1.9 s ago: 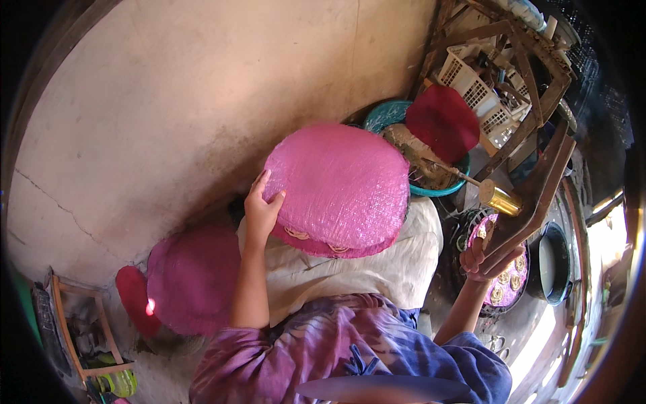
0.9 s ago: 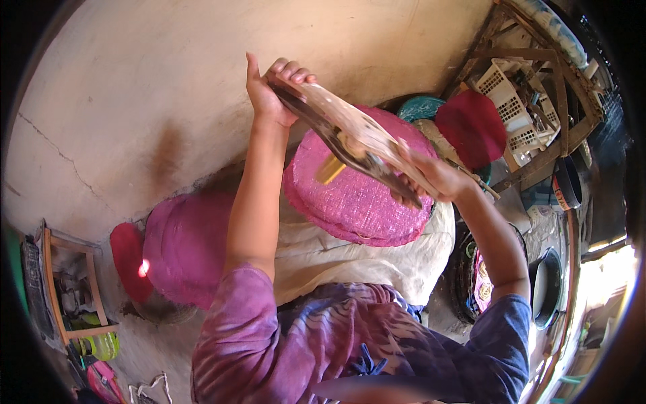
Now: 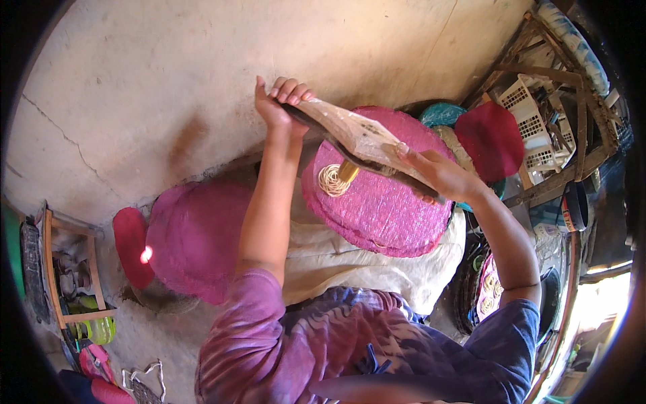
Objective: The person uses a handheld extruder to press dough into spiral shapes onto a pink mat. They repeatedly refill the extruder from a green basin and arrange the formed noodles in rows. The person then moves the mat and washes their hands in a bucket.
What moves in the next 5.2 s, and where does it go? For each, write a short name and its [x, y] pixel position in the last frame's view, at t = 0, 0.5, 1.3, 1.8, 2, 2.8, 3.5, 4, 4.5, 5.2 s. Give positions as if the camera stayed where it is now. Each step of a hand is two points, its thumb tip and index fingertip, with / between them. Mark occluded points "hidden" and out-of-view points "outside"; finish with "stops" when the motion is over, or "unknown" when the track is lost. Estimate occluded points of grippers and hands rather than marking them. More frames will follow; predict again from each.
dark-handled brass extruder barrel: [353, 160] [350, 157] [346, 131] [345, 132] [362, 138] [380, 201] [396, 268] [410, 212] [364, 148] [242, 105]
light wooden extruder plunger: [365, 138] [355, 131] [351, 110] [352, 111] [369, 116] [345, 110] [398, 265] [513, 160] [468, 158] [268, 141]
left hand: [256, 76]/[268, 96] [252, 87]/[260, 105] [255, 71]/[272, 84] [256, 66]/[269, 80] [275, 74]/[285, 89] [217, 42]/[229, 69] [413, 284]/[427, 260] [413, 236]/[406, 213] [379, 140]/[381, 121] [261, 123]/[250, 90]
right hand: [402, 148]/[402, 183] [378, 140]/[350, 161] [378, 108]/[391, 143] [384, 107]/[402, 150] [401, 111]/[409, 151] [370, 121]/[356, 121] [433, 205]/[416, 195] [499, 165]/[510, 124] [521, 167]/[515, 159] [483, 198]/[486, 196]

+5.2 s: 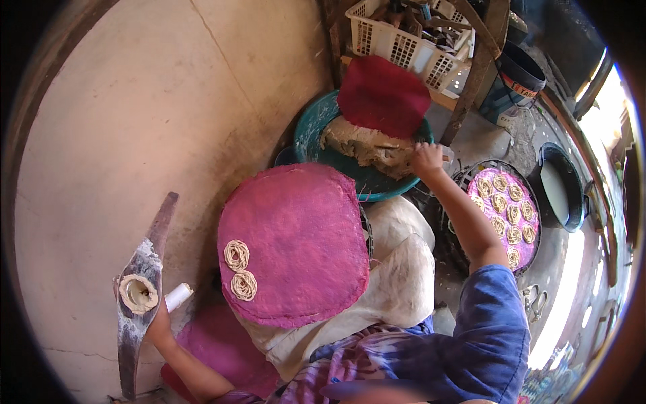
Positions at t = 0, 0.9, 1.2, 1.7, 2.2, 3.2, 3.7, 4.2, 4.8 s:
dark-handled brass extruder barrel: [139, 293] [161, 287] [162, 285] [171, 281] [241, 292] [220, 293] [177, 294] [178, 311] [203, 316]
light wooden extruder plunger: [174, 300] [188, 284] [191, 277] [182, 295] [173, 316] [181, 338] [180, 358] [188, 369] [201, 379]
dough-covered spatula knife: [409, 155] hidden hidden hidden [354, 252] [216, 345] [212, 338] [209, 304] [255, 308]
left hand: [161, 290]/[134, 282] [168, 274]/[140, 267] [170, 271]/[140, 266] [183, 278]/[148, 263] [237, 285]/[215, 275] [238, 303]/[203, 278] [194, 290]/[172, 279] [201, 301]/[184, 294] [212, 313]/[197, 306]
right hand: [417, 156]/[419, 150] [366, 152]/[358, 141] [356, 145]/[351, 136] [392, 162]/[391, 160] [429, 241]/[411, 254] [267, 333]/[250, 326] [304, 316]/[252, 316] [313, 295]/[261, 292] [300, 321]/[282, 302]

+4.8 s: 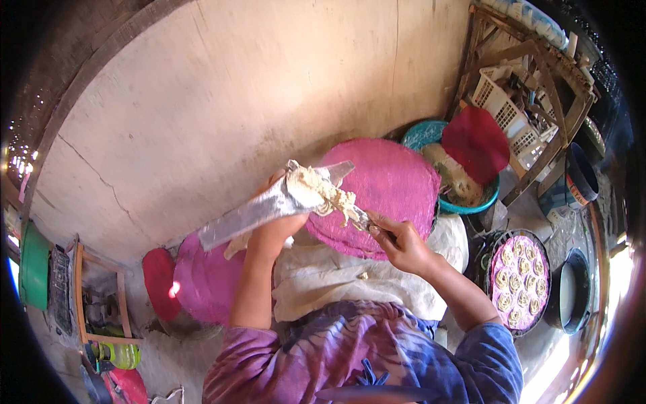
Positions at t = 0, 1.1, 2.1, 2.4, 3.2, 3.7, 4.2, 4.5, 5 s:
dark-handled brass extruder barrel: [298, 192] [191, 252] [293, 249] [233, 231] [348, 238] [368, 255] [366, 192] [355, 196] [342, 188]
light wooden extruder plunger: [240, 245] [248, 266] [235, 249] [277, 258] [433, 223] [402, 231] [400, 155] [366, 170] [355, 163]
dough-covered spatula knife: [348, 207] [483, 182] stops
left hand: [306, 194]/[301, 181] [201, 247]/[197, 243] [284, 238]/[273, 235] [259, 231]/[253, 221] [363, 249]/[364, 230] [380, 281]/[394, 252] [299, 98]/[341, 88] [286, 141]/[302, 133] [272, 129]/[286, 124]
right hand: [374, 235]/[368, 216] [347, 220]/[347, 213] [363, 264]/[348, 249] [408, 222]/[400, 183] [412, 255]/[428, 191] [430, 263]/[412, 235] [438, 174]/[403, 224] [396, 176]/[394, 207] [394, 171]/[392, 202]

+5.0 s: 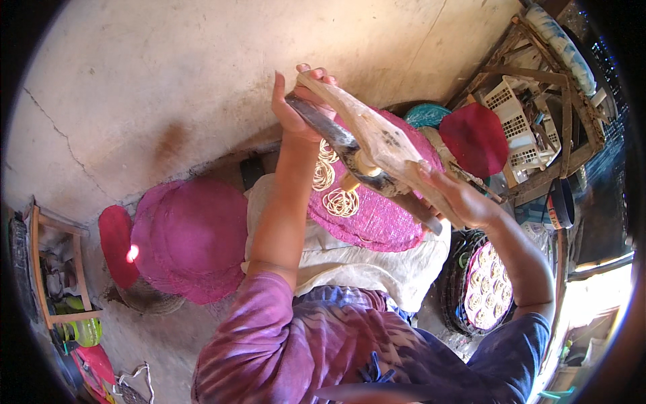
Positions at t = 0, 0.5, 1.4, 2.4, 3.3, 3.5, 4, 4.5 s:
dark-handled brass extruder barrel: [361, 170] [370, 185] [394, 195] [406, 208] [434, 203] [430, 197] [440, 213] [436, 204]
light wooden extruder plunger: [384, 143] [390, 163] [419, 173] [428, 192] [450, 187] [448, 181] [457, 196] [449, 184]
left hand: [278, 75]/[300, 73] [294, 94]/[311, 96] [319, 93]/[352, 99] [349, 109]/[360, 119] [377, 100]/[401, 111] [379, 98]/[398, 110] [388, 106]/[406, 120] [379, 110]/[387, 120]
right hand: [429, 165]/[411, 195] [435, 174]/[399, 192] [451, 195]/[428, 219] [470, 198]/[431, 224] [472, 200]/[454, 228] [477, 198]/[460, 231] [482, 214]/[469, 247] [465, 200]/[431, 206]

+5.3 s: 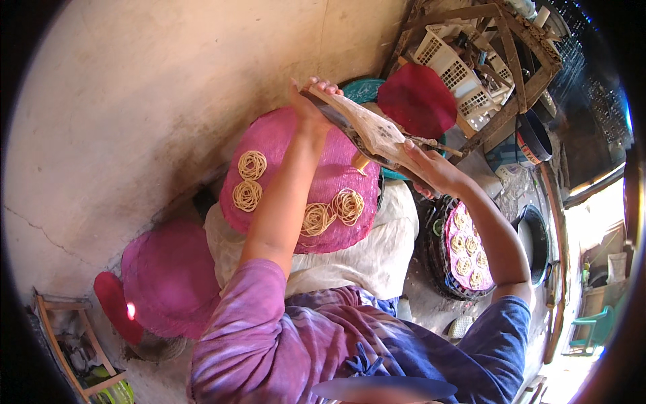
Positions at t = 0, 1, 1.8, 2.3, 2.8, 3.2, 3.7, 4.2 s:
dark-handled brass extruder barrel: [365, 153] [384, 159] [245, 241] [274, 288] [275, 286] [278, 285] [268, 290] [274, 156]
light wooden extruder plunger: [381, 135] [390, 136] [272, 275] [286, 309] [284, 305] [283, 305] [275, 310] [289, 131]
left hand: [290, 83]/[312, 86] [300, 87]/[308, 95] [111, 167]/[158, 247] [171, 233]/[230, 307] [181, 236]/[233, 306] [189, 241]/[233, 307] [171, 267]/[226, 316] [171, 102]/[201, 103]
right hand: [410, 143]/[411, 179] [414, 141]/[383, 164] [384, 175]/[383, 170] [383, 168]/[378, 163] [383, 167]/[371, 162] [347, 214]/[339, 206] [341, 210]/[332, 201] [330, 130]/[334, 173]

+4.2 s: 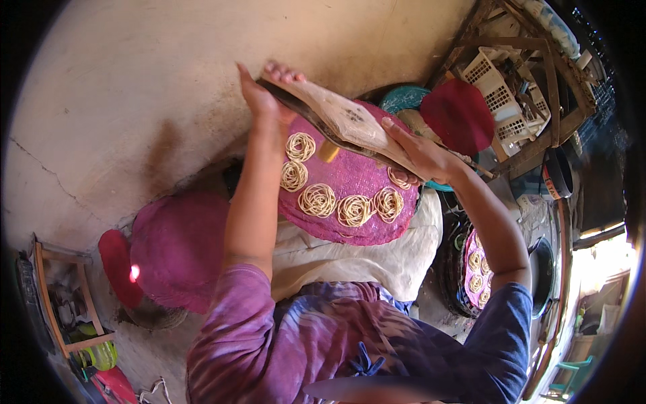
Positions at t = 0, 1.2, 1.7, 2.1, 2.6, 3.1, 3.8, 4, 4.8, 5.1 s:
dark-handled brass extruder barrel: [333, 141] [356, 134] [357, 125] [372, 125] [267, 242] [396, 161] [330, 17] [326, 14] [325, 89] [345, 91]
light wooden extruder plunger: [352, 120] [374, 118] [373, 109] [391, 113] [337, 252] [437, 191] [395, 75] [367, 62] [299, 61] [269, 64]
dough-covered spatula knife: [469, 163] [469, 163] [469, 163] [469, 163] [469, 163] [469, 163] [469, 163] [460, 160] [456, 169] [454, 172]
left hand: [232, 67]/[266, 74] [267, 73]/[313, 79] [333, 113]/[338, 132] [325, 173]/[314, 144] [373, 271]/[389, 248] [392, 237]/[395, 232] [365, 20]/[363, 17] [356, 32]/[348, 13] [326, 91]/[325, 46] [344, 110]/[338, 56]
right hand: [391, 128]/[386, 170] [405, 119]/[404, 157] [403, 116]/[399, 142] [421, 126]/[416, 156] [382, 230]/[370, 213] [409, 208]/[419, 151] [447, 118]/[439, 115] [462, 164]/[466, 158] [425, 166]/[425, 158] [458, 178]/[458, 179]

